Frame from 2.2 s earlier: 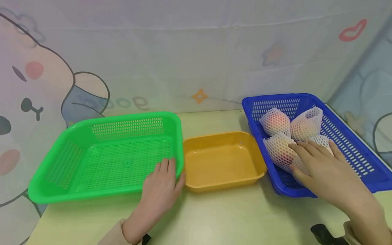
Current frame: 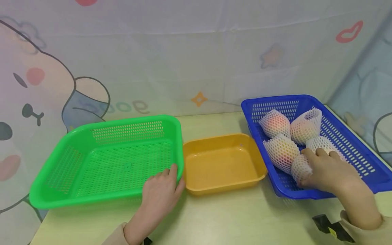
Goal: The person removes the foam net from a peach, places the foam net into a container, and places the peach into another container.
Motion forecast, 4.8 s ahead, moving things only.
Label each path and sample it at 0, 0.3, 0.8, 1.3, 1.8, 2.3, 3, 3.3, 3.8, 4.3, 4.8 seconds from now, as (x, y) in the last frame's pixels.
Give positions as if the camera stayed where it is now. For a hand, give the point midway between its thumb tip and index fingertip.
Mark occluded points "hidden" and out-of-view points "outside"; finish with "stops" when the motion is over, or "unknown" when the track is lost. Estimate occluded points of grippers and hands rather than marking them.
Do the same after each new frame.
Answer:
yellow peach: (306, 170) (306, 170) (306, 169) (307, 167) (307, 163) (304, 161) (294, 159) (291, 159) (285, 157) (283, 156) (281, 157)
white foam net: (304, 170) (305, 170) (305, 169) (307, 167) (307, 163) (305, 161) (296, 160) (293, 159) (289, 157) (287, 157) (284, 157)
right hand: (292, 165) (293, 165) (293, 165) (294, 163) (292, 159) (290, 158) (282, 157) (279, 156) (275, 154) (274, 155) (272, 155)

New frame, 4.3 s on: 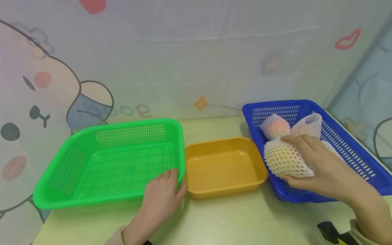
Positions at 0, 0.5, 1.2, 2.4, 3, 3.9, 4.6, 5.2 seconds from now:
yellow peach: (284, 159) (281, 160) (275, 161) (249, 173) (234, 186) (226, 193) (224, 193) (220, 194)
white foam net: (287, 160) (285, 160) (278, 162) (254, 173) (238, 186) (232, 193) (231, 194) (227, 195)
left hand: (180, 179) (180, 177) (180, 175) (184, 177) (194, 182) (206, 189) (210, 191) (211, 192)
right hand: (275, 158) (273, 158) (267, 159) (246, 168) (231, 180) (226, 185) stops

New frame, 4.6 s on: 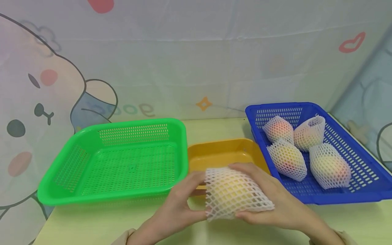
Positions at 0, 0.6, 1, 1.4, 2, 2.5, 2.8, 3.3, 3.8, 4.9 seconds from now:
yellow peach: (227, 193) (223, 194) (221, 193) (220, 192) (217, 191) (216, 190) (216, 189) (211, 186) (207, 182) (193, 168)
white foam net: (234, 194) (230, 195) (228, 193) (226, 192) (224, 191) (222, 189) (222, 188) (223, 185) (225, 181) (226, 170)
left hand: (213, 190) (214, 191) (212, 191) (212, 190) (209, 190) (208, 188) (207, 188) (206, 186) (201, 181) (192, 167)
right hand: (230, 185) (228, 186) (229, 183) (228, 183) (229, 182) (231, 179) (232, 177) (235, 174) (238, 172) (237, 164)

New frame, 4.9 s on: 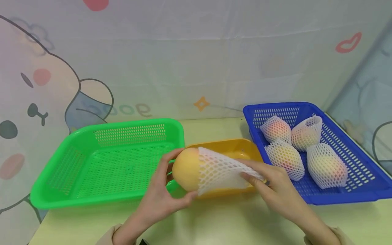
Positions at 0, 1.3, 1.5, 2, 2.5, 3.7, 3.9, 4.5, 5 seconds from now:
yellow peach: (191, 169) (165, 161) (162, 162) (161, 164) (164, 171) (158, 176) (157, 177) (152, 179) (152, 179)
white foam net: (224, 171) (212, 162) (211, 158) (208, 159) (201, 165) (201, 169) stops
left hand: (190, 168) (164, 157) (162, 157) (160, 160) (164, 164) stops
right hand: (235, 165) (225, 162) (221, 164) (214, 165) (208, 168) (199, 171) (199, 169) (207, 164) (210, 164)

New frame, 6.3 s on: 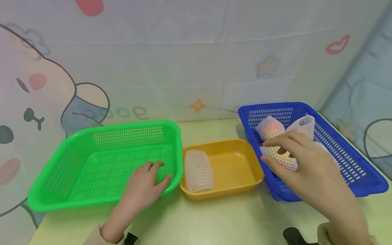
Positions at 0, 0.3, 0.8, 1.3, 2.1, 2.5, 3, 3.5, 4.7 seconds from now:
left hand: (168, 166) (171, 167) (174, 168) (177, 170) (179, 173) stops
right hand: (258, 153) (271, 149) (275, 151) (272, 148) (269, 147) (268, 151) (267, 152) (268, 154) (272, 154)

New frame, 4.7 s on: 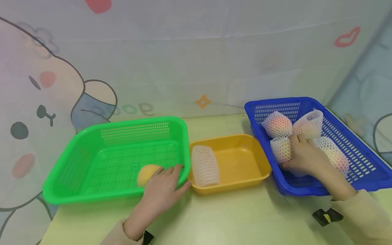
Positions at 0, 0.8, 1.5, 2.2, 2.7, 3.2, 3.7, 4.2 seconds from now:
peach in white foam net: (285, 150) (289, 145) (293, 137) (282, 137) (267, 142) (249, 148) (240, 154) (233, 155)
left hand: (185, 171) (184, 171) (184, 171) (183, 169) (184, 168) (187, 170) (192, 171) (196, 174)
right hand: (279, 149) (281, 145) (286, 138) (277, 137) (262, 140) (245, 145) (236, 150) (230, 151)

